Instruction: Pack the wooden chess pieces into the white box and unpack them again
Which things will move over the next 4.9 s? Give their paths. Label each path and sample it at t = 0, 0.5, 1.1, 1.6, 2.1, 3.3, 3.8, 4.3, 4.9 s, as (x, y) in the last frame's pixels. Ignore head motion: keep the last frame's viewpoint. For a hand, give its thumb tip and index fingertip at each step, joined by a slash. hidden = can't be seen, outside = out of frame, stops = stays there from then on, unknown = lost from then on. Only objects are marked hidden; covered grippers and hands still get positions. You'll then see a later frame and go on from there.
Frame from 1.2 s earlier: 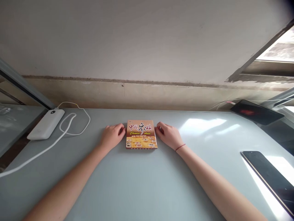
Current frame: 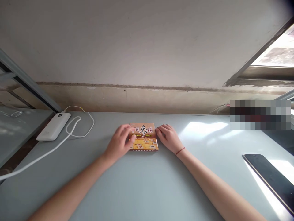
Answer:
Chinese chess box lid: (143, 136) (141, 131) (118, 132) (110, 138) stops
white chess box: hidden (149, 147) (142, 138) (142, 138) (141, 138) (140, 139) (143, 141) stops
round wooden chess piece: hidden hidden (133, 126) (133, 126) (132, 125) hidden hidden hidden (144, 134)
left hand: (132, 135)/(134, 130) (142, 145)/(140, 129) (116, 145)/(112, 133) (121, 142)/(123, 134) (127, 141)/(130, 132) (130, 126)/(128, 131) (133, 129)/(131, 132) (134, 132)/(134, 134) (149, 138)/(147, 132)
right hand: (157, 130)/(156, 134) (155, 133)/(149, 129) (155, 130)/(150, 131) (157, 132)/(151, 131) (155, 131)/(151, 129) (153, 132)/(149, 129) (156, 133)/(152, 130) (156, 134)/(152, 133) (148, 142)/(142, 138)

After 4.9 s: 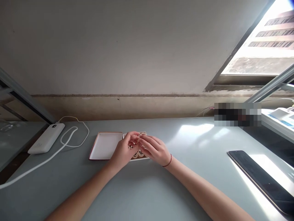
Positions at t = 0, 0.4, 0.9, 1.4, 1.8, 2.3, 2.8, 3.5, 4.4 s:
round wooden chess piece: (136, 139) (156, 127) (154, 126) stops
round wooden chess piece: (133, 135) (133, 135) (133, 135) (133, 135) (132, 136) (135, 136) (158, 122) (157, 126) (157, 125)
left hand: (141, 143)/(140, 137) (135, 140)/(137, 137) (129, 137)/(131, 136) (128, 138)/(130, 138) (131, 137)/(130, 140) (135, 136)/(134, 138) (132, 136)/(131, 135) (135, 138)/(135, 136) (126, 137)/(128, 141)
right hand: (141, 147)/(136, 143) (155, 129)/(154, 128) (154, 128)/(153, 126) (154, 126)/(153, 124) (146, 132)/(145, 130) (143, 136)/(143, 129) (158, 126)/(157, 124) (145, 135)/(143, 130) (159, 127)/(157, 125)

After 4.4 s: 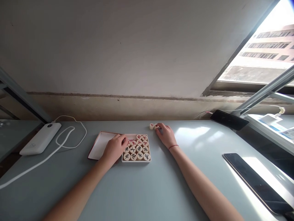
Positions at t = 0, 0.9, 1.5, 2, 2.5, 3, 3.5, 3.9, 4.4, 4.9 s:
round wooden chess piece: (139, 137) (139, 137) (141, 138) (144, 135) (162, 127) stops
round wooden chess piece: (145, 138) (145, 138) (145, 138) (145, 138) (145, 138) (145, 138) (145, 138) (145, 136) (143, 140) (153, 131)
left hand: (126, 139)/(127, 142) (140, 137)/(136, 142) (142, 139)/(140, 135) (140, 141)/(138, 136) (123, 143)/(126, 141) (125, 144)/(128, 145) (138, 137)/(137, 143) (144, 136)/(143, 138) (143, 139)/(140, 137) (139, 139)/(138, 136)
right hand: (158, 129)/(156, 127) (145, 135)/(144, 136) (145, 141)/(140, 137) (148, 138)/(144, 133) (161, 130)/(162, 125) (162, 130)/(162, 127) (148, 135)/(147, 135) (149, 135)/(148, 134) (145, 143)/(141, 139) (154, 135)/(151, 131)

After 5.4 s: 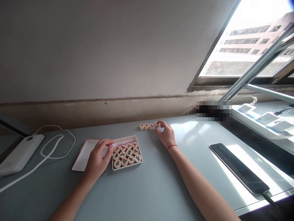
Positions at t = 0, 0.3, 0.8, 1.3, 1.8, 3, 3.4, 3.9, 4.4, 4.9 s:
round wooden chess piece: (117, 150) (117, 150) (117, 150) hidden hidden (123, 152) (143, 132) stops
left hand: (112, 146)/(114, 144) (111, 146)/(114, 147) (112, 148)/(116, 148) (114, 149)/(116, 147) (116, 149)/(117, 151) (123, 154)/(124, 150) (120, 153)/(122, 151) (121, 154)/(123, 153) (121, 154)/(124, 154) (122, 155)/(125, 155)
right hand: (157, 128)/(156, 125) (158, 128)/(157, 126) (157, 129)/(156, 126) (134, 141)/(134, 145) (133, 142)/(136, 149) (127, 156)/(122, 155) (143, 136)/(141, 133) (145, 134)/(144, 134) (147, 135)/(146, 135) (145, 134)/(145, 132)

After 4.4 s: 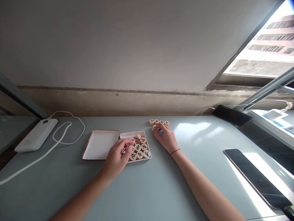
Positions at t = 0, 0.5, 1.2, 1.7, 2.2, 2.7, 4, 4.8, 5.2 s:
round wooden chess piece: (138, 136) (138, 136) (138, 138) (139, 139) (139, 138) (139, 138) (144, 136) (159, 125) (159, 126)
left hand: (131, 146)/(133, 146) (132, 147)/(135, 148) (136, 137)/(138, 136) (135, 141)/(135, 145) (130, 140)/(129, 144) (138, 139)/(138, 137) (139, 138)/(139, 138) (135, 136)/(136, 139) (135, 139)/(135, 142)
right hand: (156, 130)/(155, 130) (155, 129)/(154, 127) (143, 141)/(141, 141) (143, 140)/(141, 138) (140, 144)/(135, 141) (141, 144)/(137, 138) (148, 139)/(145, 137) (159, 128)/(159, 128) (148, 134)/(145, 134)

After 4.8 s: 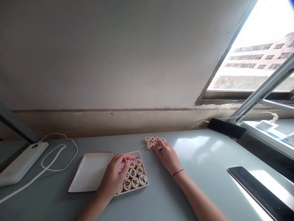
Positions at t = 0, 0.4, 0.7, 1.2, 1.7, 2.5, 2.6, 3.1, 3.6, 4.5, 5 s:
round wooden chess piece: (132, 164) (133, 162) (133, 160) (134, 157) (135, 164) (162, 147) (162, 146) (160, 144) stops
left hand: (129, 159)/(131, 162) (131, 162)/(130, 165) (132, 162)/(132, 166) (136, 161)/(133, 158) (139, 165)/(135, 161) (132, 160)/(131, 158) (133, 160)/(132, 160) (133, 161)/(133, 161) (134, 162)/(134, 165) (137, 163)/(137, 156) (138, 162)/(136, 154)
right hand: (156, 147)/(156, 147) (143, 156)/(141, 155) (139, 160)/(137, 160) (138, 166)/(135, 161) (136, 168)/(133, 160) (163, 150)/(164, 151) (162, 150)/(164, 150) (161, 148)/(163, 151) (148, 153)/(147, 155) (141, 164)/(138, 158) (142, 164)/(136, 159)

